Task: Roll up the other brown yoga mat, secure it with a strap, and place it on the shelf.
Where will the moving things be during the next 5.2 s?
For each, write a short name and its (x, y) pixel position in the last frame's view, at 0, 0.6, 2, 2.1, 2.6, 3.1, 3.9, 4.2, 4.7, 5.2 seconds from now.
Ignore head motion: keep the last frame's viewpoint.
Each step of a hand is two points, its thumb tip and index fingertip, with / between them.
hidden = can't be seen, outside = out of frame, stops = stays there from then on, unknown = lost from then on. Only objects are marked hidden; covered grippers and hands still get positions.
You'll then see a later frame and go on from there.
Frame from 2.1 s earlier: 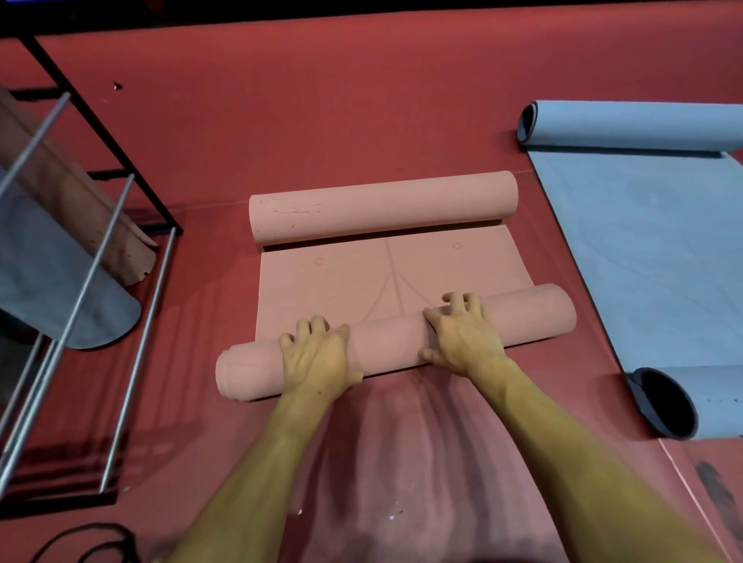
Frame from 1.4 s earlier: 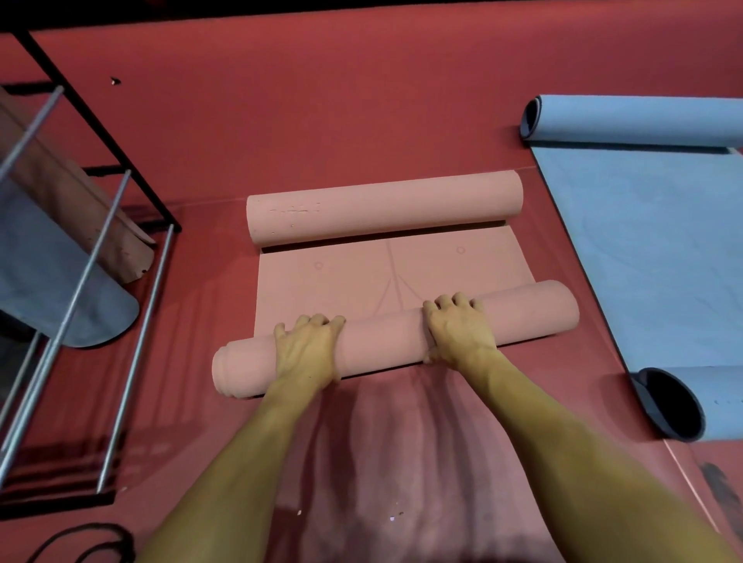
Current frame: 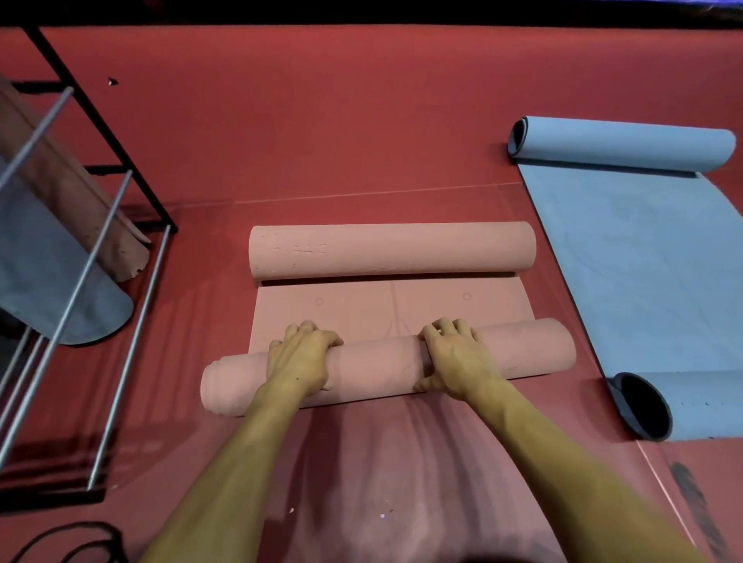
pinkish-brown yoga mat: (388, 352) (387, 342) (385, 337) (386, 349) (391, 345) (391, 362) (391, 353) (390, 351) (389, 367) (393, 368)
left hand: (325, 384)/(340, 336) (322, 353)/(334, 326) (330, 387)/(322, 332) (328, 400)/(320, 352) (329, 415)/(326, 375) (331, 419)/(341, 356) (360, 390)/(343, 337) (360, 408)/(340, 346) (356, 423)/(343, 377) (382, 425)/(370, 358)
right hand: (411, 391)/(426, 337) (404, 374)/(425, 328) (419, 371)/(428, 318) (420, 383)/(430, 329) (397, 300)/(415, 267) (430, 401)/(438, 343) (424, 402)/(435, 329) (423, 389)/(439, 329) (434, 414)/(425, 335) (436, 411)/(424, 345)

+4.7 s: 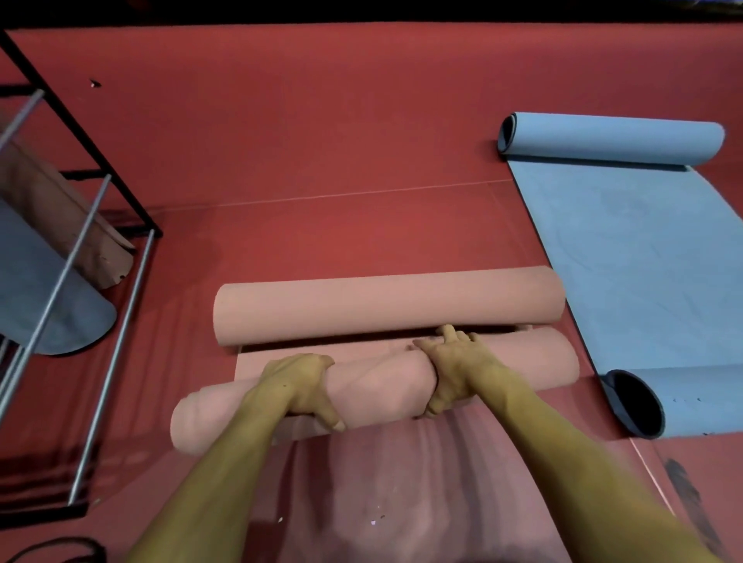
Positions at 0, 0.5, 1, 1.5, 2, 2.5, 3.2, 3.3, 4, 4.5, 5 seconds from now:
pinkish-brown yoga mat: (377, 371) (381, 372) (380, 364) (378, 358) (379, 352) (379, 369) (384, 364) (383, 363) (379, 352) (377, 350) (375, 343)
left hand: (343, 430)/(330, 383) (370, 431)/(358, 362) (370, 406)/(359, 347) (376, 398)/(355, 343) (367, 407)/(350, 341) (358, 421)/(354, 358) (379, 417)/(359, 353) (380, 408)/(360, 348) (377, 377)/(357, 333) (370, 388)/(350, 341) (369, 381)/(349, 322)
right hand: (423, 418)/(414, 337) (425, 415)/(413, 348) (417, 396)/(415, 328) (415, 405)/(421, 329) (411, 380)/(423, 320) (425, 407)/(414, 346) (420, 400)/(415, 330) (419, 393)/(421, 326) (407, 377)/(418, 318) (407, 385)/(422, 314) (400, 363)/(414, 304)

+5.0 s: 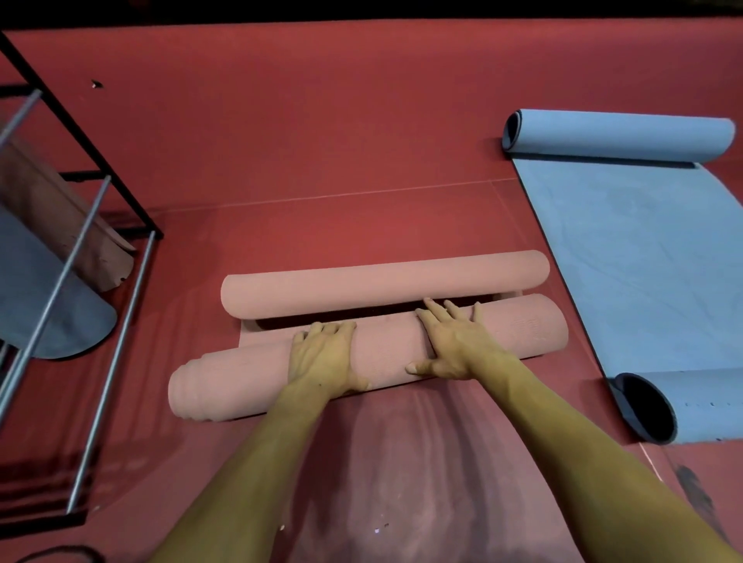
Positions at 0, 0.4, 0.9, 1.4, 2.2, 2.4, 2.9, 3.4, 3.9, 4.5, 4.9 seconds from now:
pinkish-brown yoga mat: (378, 346) (380, 347) (378, 371) (376, 355) (373, 360) (372, 369) (373, 361) (372, 353) (371, 337) (371, 358) (373, 348)
left hand: (373, 385)/(352, 325) (369, 394)/(352, 335) (371, 412)/(352, 335) (363, 362)/(351, 323) (355, 405)/(349, 339) (358, 417)/(351, 355) (355, 395)/(346, 333) (340, 365)/(342, 326) (370, 382)/(348, 314) (372, 380)/(354, 314) (388, 380)/(362, 314)
right hand: (405, 367)/(419, 306) (412, 386)/(417, 313) (415, 400)/(416, 322) (401, 356)/(414, 314) (419, 388)/(412, 320) (420, 395)/(415, 329) (413, 386)/(423, 322) (408, 363)/(423, 312) (403, 346)/(420, 292) (412, 355)/(431, 311) (426, 337)/(488, 350)

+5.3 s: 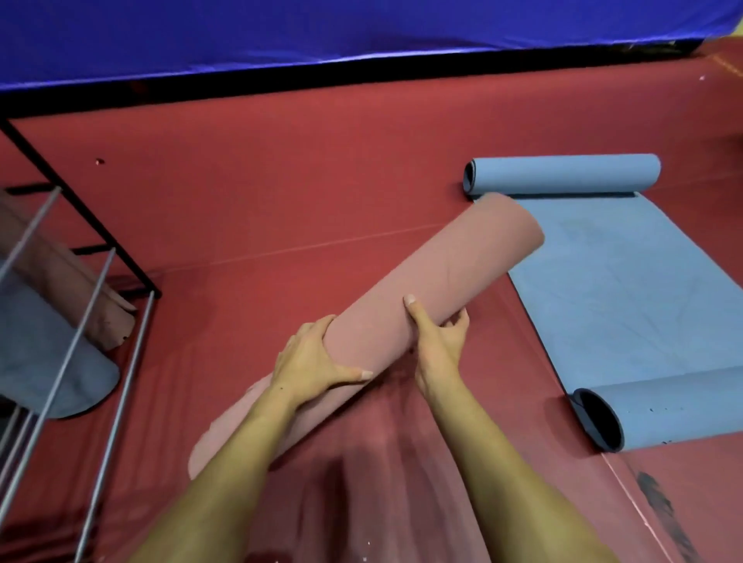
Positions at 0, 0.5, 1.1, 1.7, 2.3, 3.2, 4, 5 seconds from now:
pinkish-brown yoga mat: (371, 331) (315, 291) (279, 394) (280, 397) (235, 263) (133, 396) (164, 409) (234, 371)
left hand: (375, 377)/(341, 318) outside (249, 237)/(211, 7) (230, 254)/(187, 24) (167, 213)/(140, 37) (85, 501)/(54, 429) outside (231, 248)/(242, 237)
right hand: (403, 297)/(444, 294) (272, 145)/outside (269, 265)/outside (272, 281)/(287, 38) (246, 197)/outside (111, 469)/(144, 390) (167, 527)/(167, 468) (234, 344)/(244, 179)

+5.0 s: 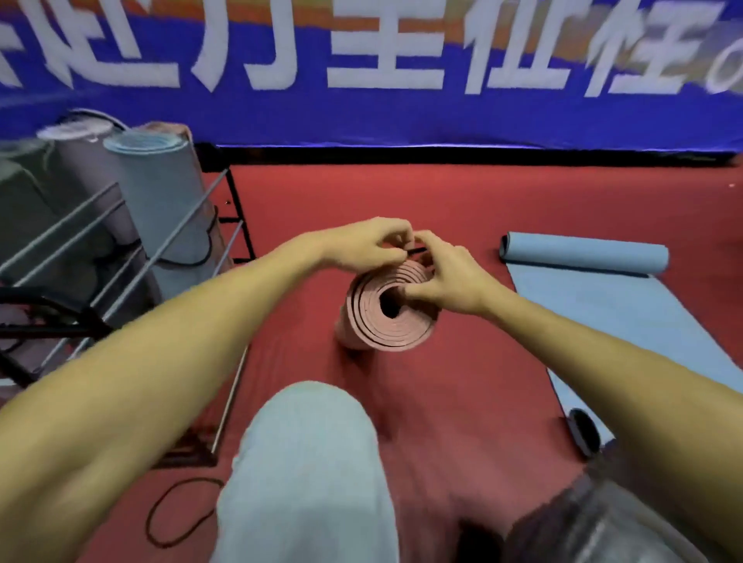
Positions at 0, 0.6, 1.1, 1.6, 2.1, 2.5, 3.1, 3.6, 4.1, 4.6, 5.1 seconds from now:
pinkish-brown yoga mat: (381, 311) (398, 312) (394, 302) (392, 292) (375, 273) (375, 273) (371, 252) (242, 51) outside (22, 126) (10, 126)
black elastic loop strap: (414, 250) (443, 215) (413, 208) (405, 252) (374, 277) (370, 285) (364, 265) (171, 51) outside outside outside
left hand: (402, 258)/(403, 255) (398, 299)/(391, 234) (392, 269)/(386, 230) (381, 254)/(363, 259) (349, 289)/(344, 306) (363, 301)/(347, 288) (382, 287)/(349, 263) (245, 98)/(198, 57) outside (67, 189)/(5, 150) (49, 176)/outside
right hand: (398, 290)/(405, 236) (422, 238)/(455, 248) (456, 197)/(467, 246) (437, 266)/(430, 257) (413, 290)/(413, 296) (400, 298)/(391, 296) (367, 331)/(398, 287) (269, 243)/(319, 181) (13, 213)/(76, 138) (38, 133)/(104, 83) outside/(51, 37)

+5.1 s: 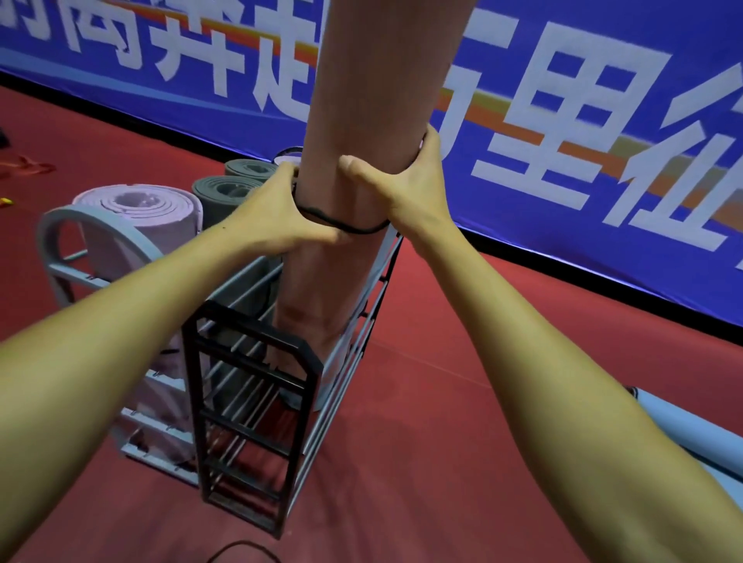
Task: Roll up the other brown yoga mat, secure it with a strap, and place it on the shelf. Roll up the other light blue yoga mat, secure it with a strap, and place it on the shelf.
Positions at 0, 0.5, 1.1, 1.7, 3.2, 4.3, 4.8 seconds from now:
pinkish-brown yoga mat: (354, 192) (323, 268) (315, 289) (308, 324) stops
black elastic loop strap: (342, 226) (319, 296) (308, 316) hidden hidden hidden hidden
light blue yoga mat: (697, 441) (697, 441) (697, 441) (697, 441) outside (601, 512) (537, 451)
left hand: (347, 237)/(320, 179) (327, 271)/(293, 223) (317, 285)/(286, 247) (312, 276)/(308, 205) outside (452, 485)/(442, 497) (406, 452)/(393, 450)
right hand: (340, 159)/(406, 124) (313, 247)/(363, 208) (308, 261)/(361, 224) (332, 273)/(374, 248) outside outside (584, 541)/(586, 549)

